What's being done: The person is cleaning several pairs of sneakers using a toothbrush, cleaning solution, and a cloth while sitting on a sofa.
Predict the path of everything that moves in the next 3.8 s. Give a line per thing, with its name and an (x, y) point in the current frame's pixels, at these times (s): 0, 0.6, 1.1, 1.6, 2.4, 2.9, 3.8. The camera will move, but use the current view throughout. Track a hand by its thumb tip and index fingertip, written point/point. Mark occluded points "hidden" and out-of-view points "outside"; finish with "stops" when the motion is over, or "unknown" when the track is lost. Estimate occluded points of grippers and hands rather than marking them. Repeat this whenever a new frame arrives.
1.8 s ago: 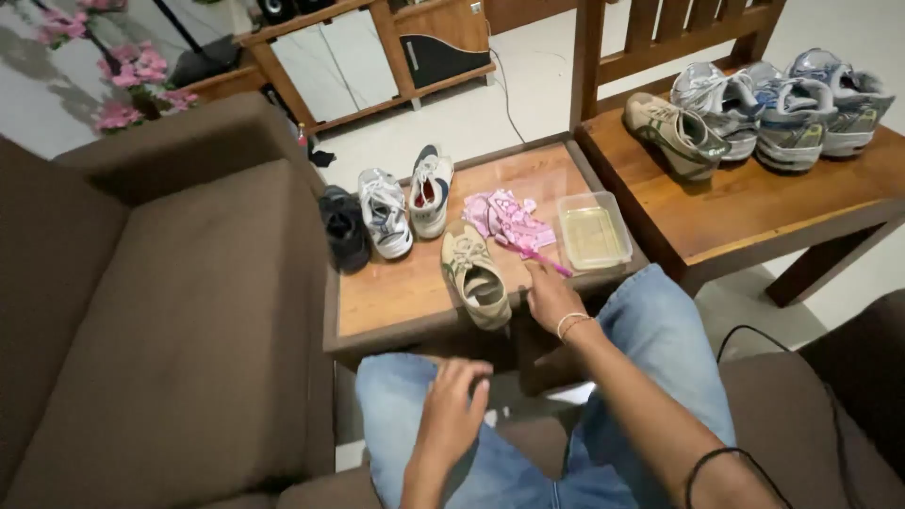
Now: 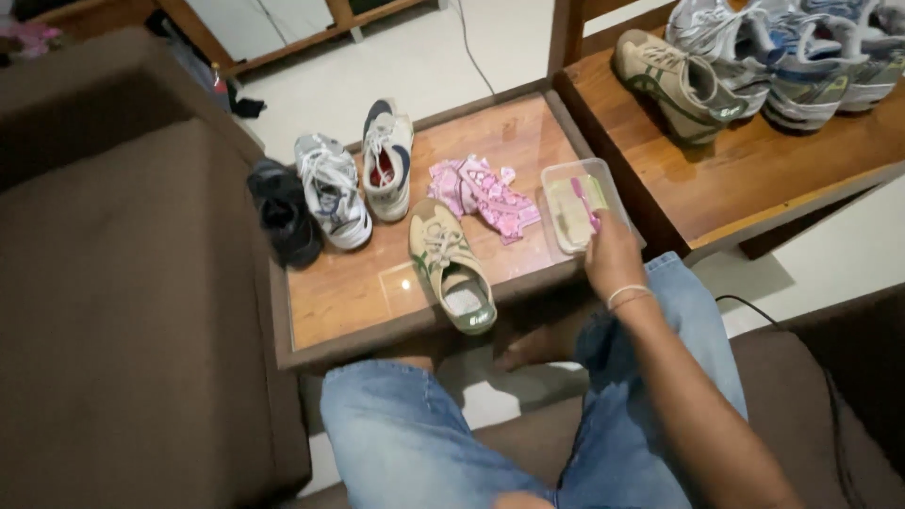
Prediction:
beige sneaker with green stripes: (451, 264) (451, 264) (448, 256) (428, 283) (453, 309) (467, 343) (526, 477)
pink toothbrush: (585, 205) (596, 205) (566, 233) (500, 253) (493, 292) (539, 315) outside
right hand: (589, 242)/(591, 216) (605, 250)/(597, 230) (576, 256)/(566, 228) (527, 279)/(508, 257) (544, 321)/(515, 295) (595, 362)/(570, 339) outside

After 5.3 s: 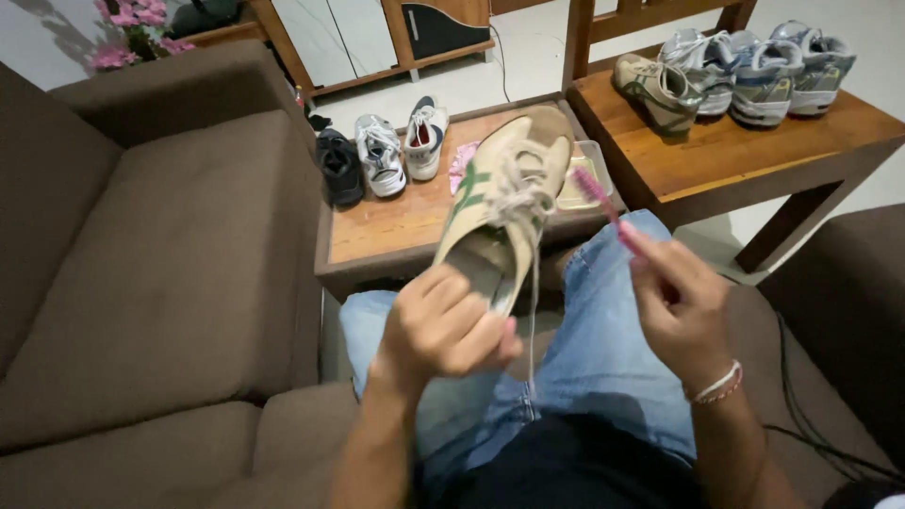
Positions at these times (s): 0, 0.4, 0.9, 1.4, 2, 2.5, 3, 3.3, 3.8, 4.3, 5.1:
beige sneaker with green stripes: (506, 209) (504, 254) (509, 261) (473, 221) (431, 196) (428, 194) (420, 189) (411, 193) (433, 199) (441, 216) (428, 208)
pink toothbrush: (608, 208) (549, 206) (530, 249) (545, 158) (482, 181) (491, 177) stops
pink patterned cloth: (464, 167) (464, 167) (464, 167) (464, 167) (464, 167) (473, 148) (423, 234) (429, 222) (458, 259) (435, 215) (460, 201)
left hand: (514, 329)/(482, 330) (514, 354)/(478, 364) (520, 375)/(475, 389) (499, 286)/(473, 313) (476, 212)/(474, 223) (457, 229)/(447, 251) (439, 227)/(438, 251) (413, 218)/(414, 242) (457, 251)/(442, 261) (483, 280)/(481, 284) (452, 245)/(444, 254)
right hand: (632, 262)/(613, 231) (600, 283)/(575, 248) (593, 295)/(565, 255) (572, 216)/(561, 202) (509, 211)/(511, 202) (484, 149)/(478, 142) (453, 219)/(424, 209) (450, 236)/(429, 220) (472, 244)/(448, 232) (421, 234)/(409, 241) (477, 163)/(454, 165)

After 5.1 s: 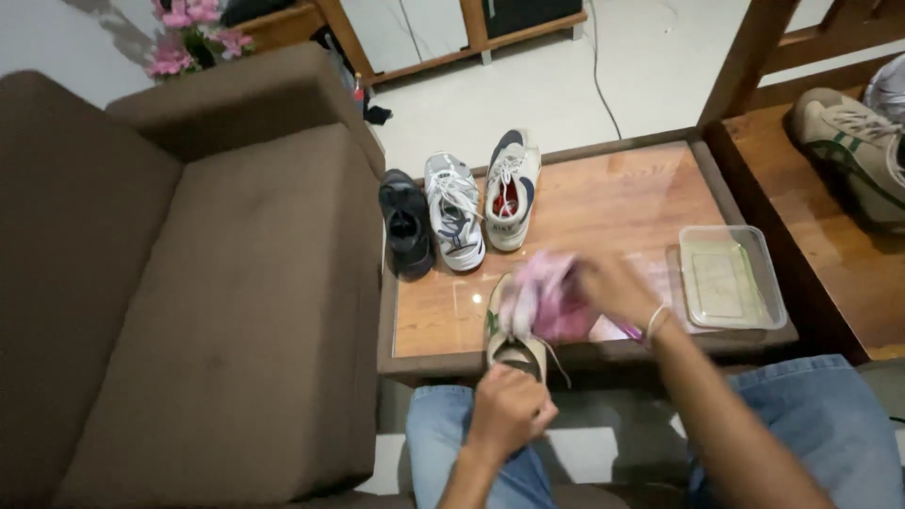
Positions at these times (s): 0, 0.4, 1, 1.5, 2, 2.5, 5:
beige sneaker with green stripes: (515, 336) (444, 268) (401, 197) (404, 192) (397, 194) (394, 198) (392, 199)
pink toothbrush: (622, 325) (609, 306) (597, 290) (586, 289) (607, 299) stops
pink patterned cloth: (549, 297) (615, 239) stops
white and navy sneaker with red insole: (511, 191) (511, 191) (511, 191) (511, 191) (511, 191) (496, 205) (504, 206)
left hand: (546, 395)/(535, 411) (435, 321)/(429, 356) (422, 216)/(414, 227) (435, 209)/(425, 211) (408, 208)/(394, 212) (417, 217)/(386, 222) unknown
right hand: (583, 276)/(550, 275) (569, 300)/(561, 278) (618, 315)/(613, 304) (604, 318)/(604, 297) (498, 249)/(502, 209) (512, 255)/(504, 233) outside

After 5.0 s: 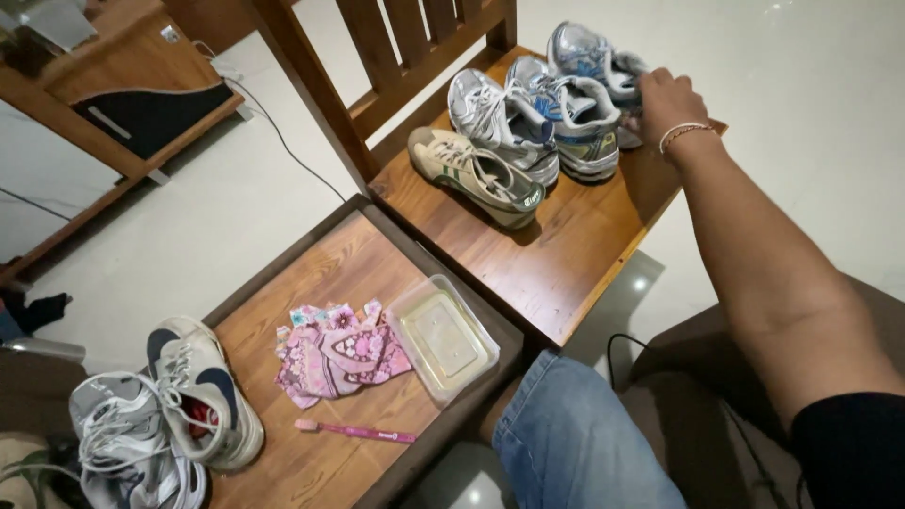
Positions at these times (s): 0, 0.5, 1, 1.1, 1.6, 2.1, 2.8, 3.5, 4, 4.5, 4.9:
pink patterned cloth: (339, 352) (339, 352) (339, 352) (339, 352) (339, 352) (346, 347) (345, 328) outside outside outside (341, 422)
silver running shoe with blue logo: (601, 73) (707, 67) (634, 192) (592, 209) outside outside outside outside outside outside outside
right hand: (632, 122)/(644, 88) (701, 122)/(720, 109) (671, 295)/(702, 294) (640, 341)/(665, 329) outside (410, 454)/(382, 422) (310, 397)/(302, 361) outside outside outside (344, 464)/(288, 446)

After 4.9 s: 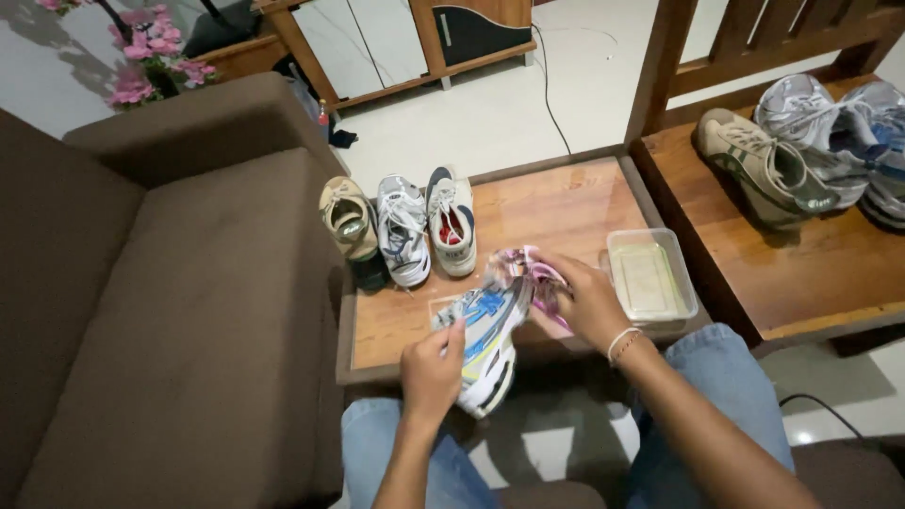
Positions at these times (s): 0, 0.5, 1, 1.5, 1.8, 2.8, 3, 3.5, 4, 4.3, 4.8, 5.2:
pink patterned cloth: (534, 287) (483, 364) (475, 381) (497, 312) (506, 295) (481, 328) (500, 301) (506, 298) (499, 314) (514, 283) (512, 283) (507, 294)
silver running shoe with blue logo: (484, 332) (466, 325) (472, 323) (470, 335) (475, 346) (476, 326) (470, 339) (467, 333) (464, 325) (468, 335) (458, 322) (458, 315)
left hand: (459, 327)/(451, 359) (427, 343)/(441, 366) (442, 344)/(445, 370) (453, 362)/(456, 361) (436, 378)/(426, 337) (450, 381)/(443, 364) (448, 384)/(437, 369) (445, 381)/(422, 363) (440, 371)/(448, 337) (435, 366)/(445, 334) (424, 363)/(427, 331) (419, 362)/(422, 334)
right hand: (552, 295)/(532, 257) (495, 406)/(470, 403) (491, 389)/(473, 387) (510, 346)/(479, 318) (539, 334)/(509, 302) (477, 363)/(448, 359) (502, 324)/(470, 307) (499, 334)/(468, 317) (502, 338)/(468, 321) (512, 293)/(500, 277) (539, 313)/(503, 285) (536, 310)/(513, 274)

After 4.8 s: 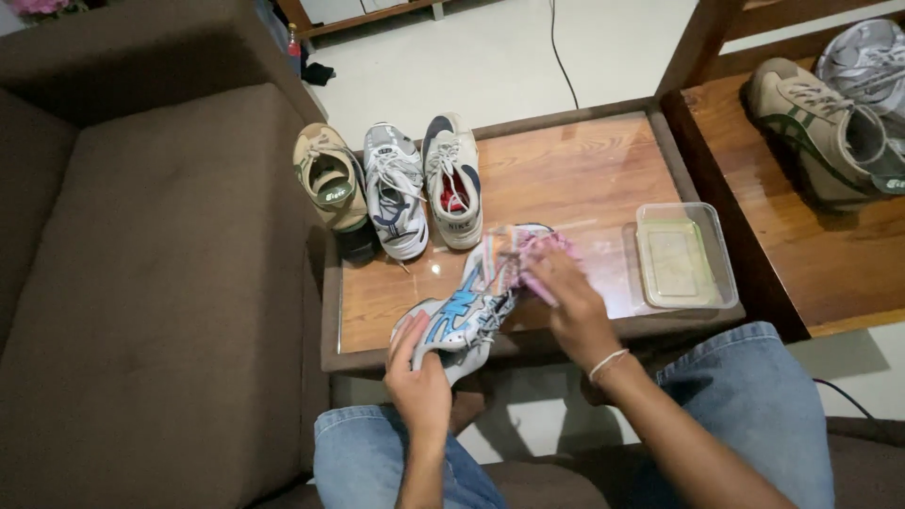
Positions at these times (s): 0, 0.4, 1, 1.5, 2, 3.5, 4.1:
pink patterned cloth: (529, 262) (527, 277) (505, 279) (484, 321) (476, 321) (473, 324) (463, 357)
silver running shoe with blue logo: (467, 308) (466, 300) (476, 310) (487, 295) (482, 294) (475, 293) (461, 309)
left hand: (427, 356)/(430, 319) (421, 355)/(424, 323) (442, 359)/(443, 339) (434, 358)/(440, 345) (433, 349)/(432, 333) (435, 347)/(437, 368) (424, 357)/(427, 351)
right hand: (560, 298)/(522, 267) (561, 298)/(539, 258) (504, 319)/(480, 291) (473, 353)/(448, 340) (481, 353)/(468, 337) (474, 370)/(456, 354) (470, 377)/(451, 369)

